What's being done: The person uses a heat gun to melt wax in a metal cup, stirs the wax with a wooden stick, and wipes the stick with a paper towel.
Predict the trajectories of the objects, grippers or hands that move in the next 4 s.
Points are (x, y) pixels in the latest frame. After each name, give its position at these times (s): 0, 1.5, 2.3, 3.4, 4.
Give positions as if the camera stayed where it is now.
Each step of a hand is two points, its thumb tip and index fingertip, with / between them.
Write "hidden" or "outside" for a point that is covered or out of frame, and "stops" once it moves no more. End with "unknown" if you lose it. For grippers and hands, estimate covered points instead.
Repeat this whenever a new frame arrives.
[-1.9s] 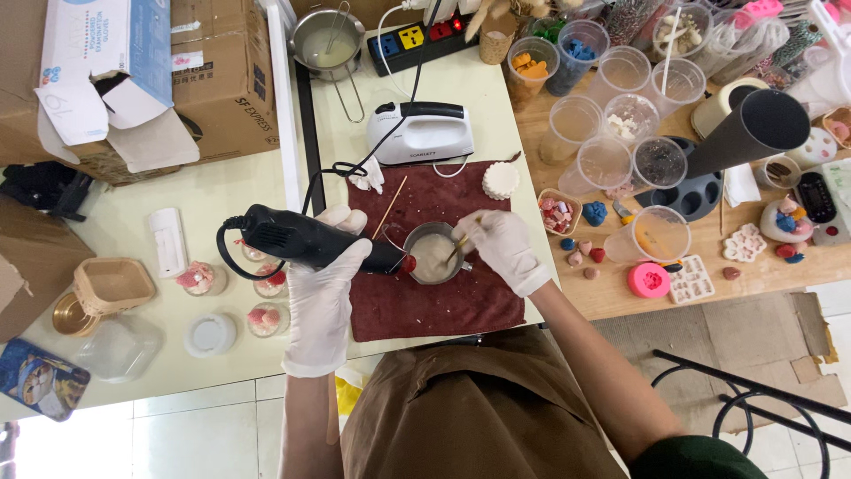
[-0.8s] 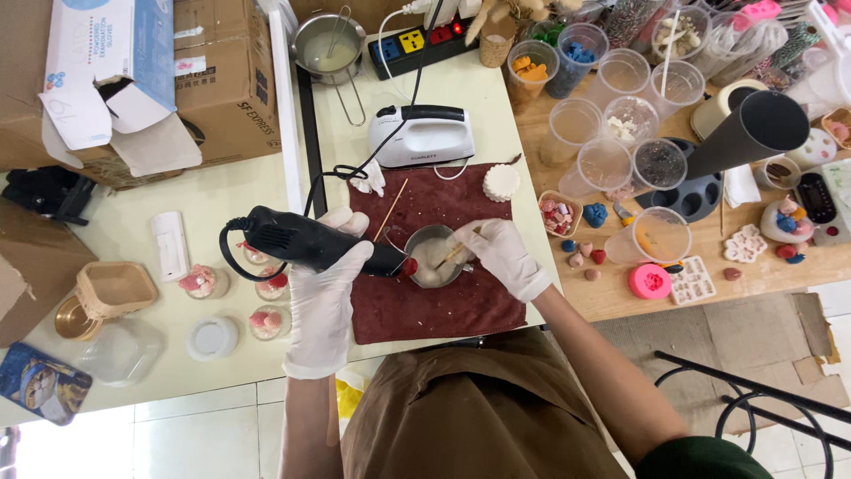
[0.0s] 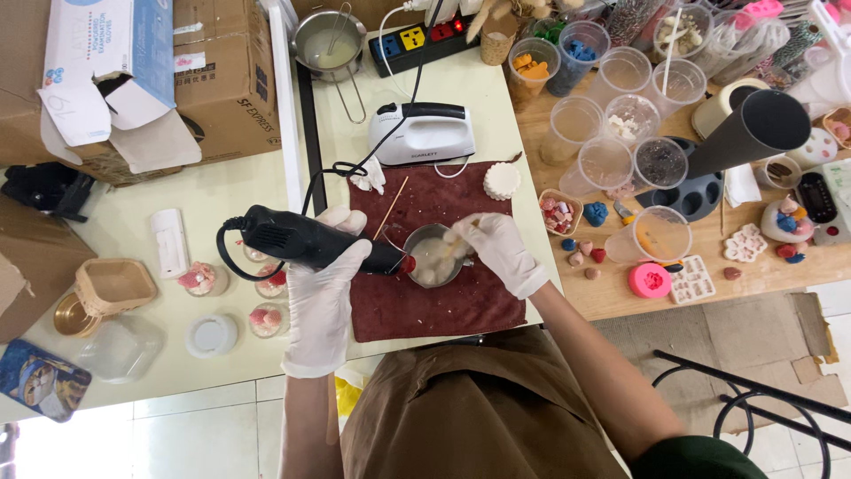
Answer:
right hand: (463, 227)/(454, 236) (463, 233)/(455, 245) (464, 225)/(452, 231) (460, 229)/(454, 240) (442, 234)/(441, 248)

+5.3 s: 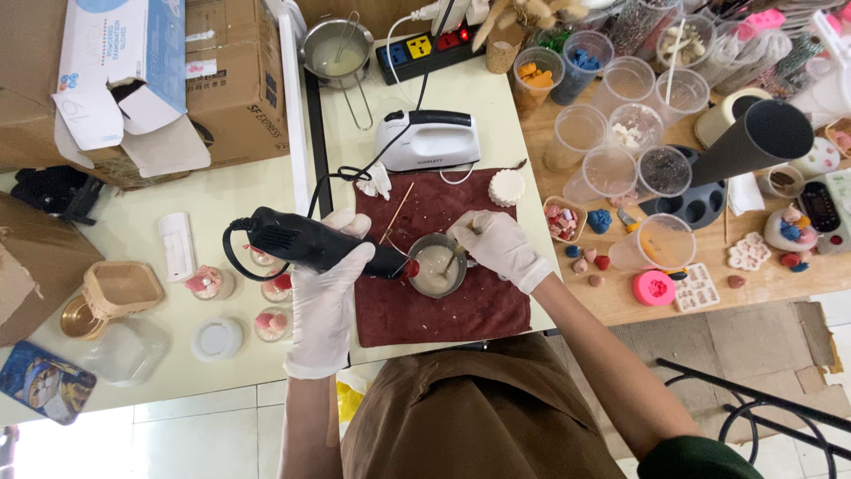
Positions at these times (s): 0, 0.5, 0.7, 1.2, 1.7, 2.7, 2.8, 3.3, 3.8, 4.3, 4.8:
black heat gun with red nozzle: (323, 245) (326, 243) (326, 243) (331, 242) (324, 222) (352, 177) (367, 187) (356, 198) (354, 209) stops
brown stirring stick: (453, 255) (419, 244) (419, 244) (419, 244) (419, 244) (419, 244) (419, 244) (422, 242) (422, 231) (462, 215) (420, 226)
left hand: (366, 254)/(343, 218) (369, 251)/(348, 214) (369, 251)/(349, 213) (376, 253)/(355, 214) (317, 227)/(333, 202) (372, 175)/(353, 170) (389, 179)/(365, 176) (373, 193)/(312, 177) (537, 322)/(542, 318) (506, 272)/(527, 266) (422, 311)/(420, 342)
right hand: (455, 233)/(454, 235) (516, 183)/(507, 193) (526, 179)/(524, 216) (424, 223)/(416, 184) (288, 233)/(300, 201) (503, 199)/(496, 192) (487, 210)/(481, 201) (421, 216)/(426, 213) (476, 236)/(471, 231) (499, 224)/(493, 224) (462, 252)/(457, 241)

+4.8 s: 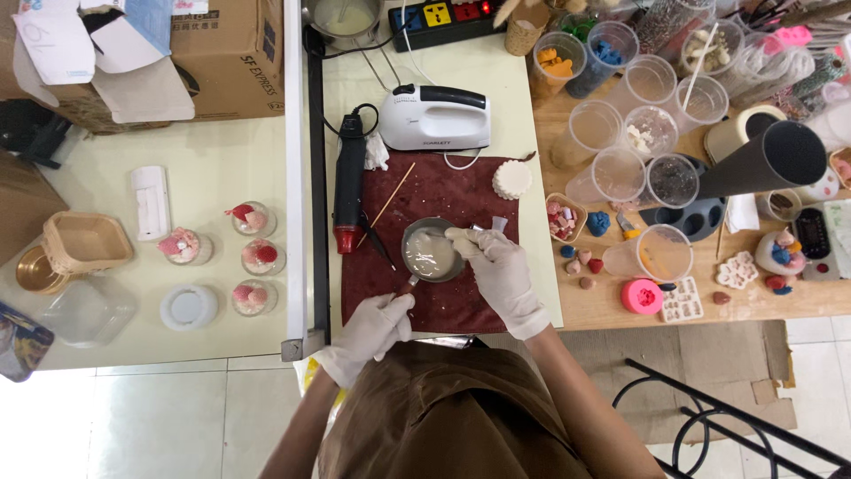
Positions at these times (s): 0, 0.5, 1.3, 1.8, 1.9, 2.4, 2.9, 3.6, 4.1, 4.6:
brown stirring stick: (452, 237) (450, 233) (454, 248) (447, 242) (451, 258) (465, 243) (451, 238) (442, 257) (443, 265) (460, 245)
left hand: (409, 298)/(403, 330) (352, 252)/(383, 257) (369, 254)/(384, 277) (371, 253)/(384, 277) (369, 253)/(382, 271) (371, 252)/(383, 274) (368, 251)/(378, 271) (364, 253)/(374, 267) (369, 254)/(381, 270) (396, 264)/(378, 261)
right hand: (460, 244)/(455, 231) (485, 231)/(477, 235) (482, 247)/(465, 242) (484, 228)/(473, 228) (469, 241)/(463, 244) (484, 232)/(470, 239) (481, 231)/(467, 233) (478, 244)/(458, 241) (467, 258)/(465, 252) (496, 251)/(495, 232)

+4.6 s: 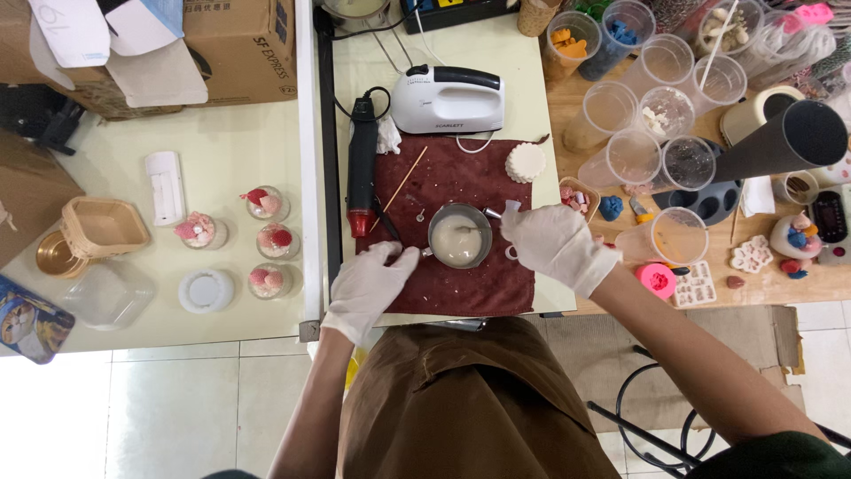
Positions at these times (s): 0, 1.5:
right hand: (513, 238)/(512, 219) (511, 216)/(499, 215)

